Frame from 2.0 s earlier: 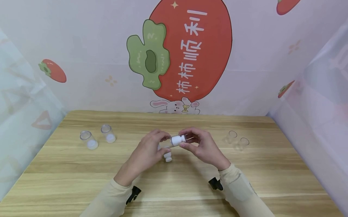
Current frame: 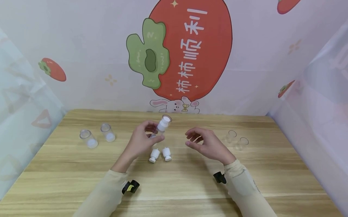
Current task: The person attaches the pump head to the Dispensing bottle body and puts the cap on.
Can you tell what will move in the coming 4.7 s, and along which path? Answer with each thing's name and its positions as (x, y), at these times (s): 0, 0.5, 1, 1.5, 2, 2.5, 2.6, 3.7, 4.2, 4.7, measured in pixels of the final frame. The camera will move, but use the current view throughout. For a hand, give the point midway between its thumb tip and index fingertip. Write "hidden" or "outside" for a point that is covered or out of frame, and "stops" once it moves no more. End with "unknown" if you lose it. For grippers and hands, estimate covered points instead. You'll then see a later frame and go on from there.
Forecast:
clear bottle with white pump fitted: (160, 130) (159, 123) (159, 120) stops
clear plastic cap: (165, 122) (161, 113) (160, 112) (154, 110) (156, 111) stops
left hand: (158, 132) (157, 124) (158, 120) (154, 118) (155, 118) (156, 119) (156, 119) (155, 121) (153, 120) (147, 121)
right hand: (183, 141) (182, 143) (182, 144) (182, 144) (182, 145) (181, 145) stops

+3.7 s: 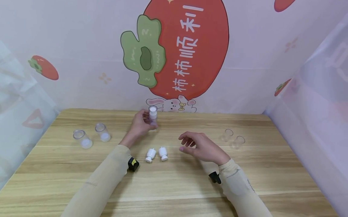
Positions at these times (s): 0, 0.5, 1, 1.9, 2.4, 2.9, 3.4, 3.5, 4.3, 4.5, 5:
left hand: (151, 120) (149, 119) (143, 121) (128, 124) (116, 118) (99, 115) (86, 117) (85, 118) (84, 133) (84, 135) (84, 138)

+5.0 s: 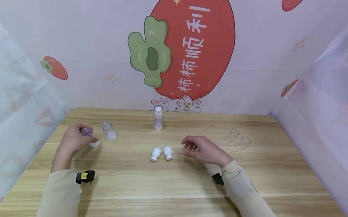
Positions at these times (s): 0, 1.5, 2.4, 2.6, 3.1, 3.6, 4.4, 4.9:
clear bottle body: (91, 137) (97, 124) (115, 125) (117, 126) (122, 126) stops
left hand: (91, 136) (96, 125) (116, 127) (119, 128) (124, 128) stops
right hand: (180, 151) (177, 150) (160, 153) (156, 153) (150, 151) stops

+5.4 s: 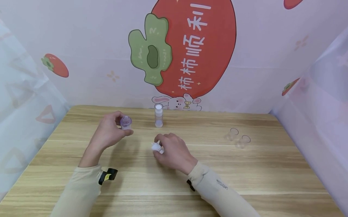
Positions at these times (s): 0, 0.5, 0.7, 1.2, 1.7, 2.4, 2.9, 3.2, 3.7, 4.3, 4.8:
clear bottle body: (126, 124) (133, 125) (137, 125) (143, 126) (145, 128) (143, 127) (148, 129) (152, 130) (154, 131) (156, 131) (159, 133)
white pump head: (157, 148) (170, 145) (176, 143) (184, 140) (189, 138) (193, 137) (193, 136) stops
left hand: (127, 127) (134, 128) (137, 129) (144, 130) (145, 130) (145, 129) (150, 131) (153, 132) (154, 133) (157, 134) (159, 135)
right hand: (151, 148) (165, 146) (170, 144) (180, 142) (185, 140) (189, 137) stops

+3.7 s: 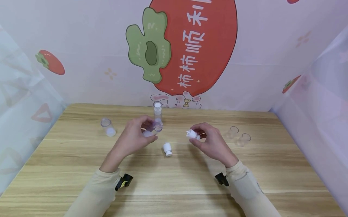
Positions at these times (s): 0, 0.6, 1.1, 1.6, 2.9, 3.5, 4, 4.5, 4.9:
clear bottle body: (153, 130) (155, 130) (158, 132) (160, 133) (164, 136) (164, 138) stops
left hand: (153, 131) (156, 133) (158, 134) (160, 135) (162, 140) stops

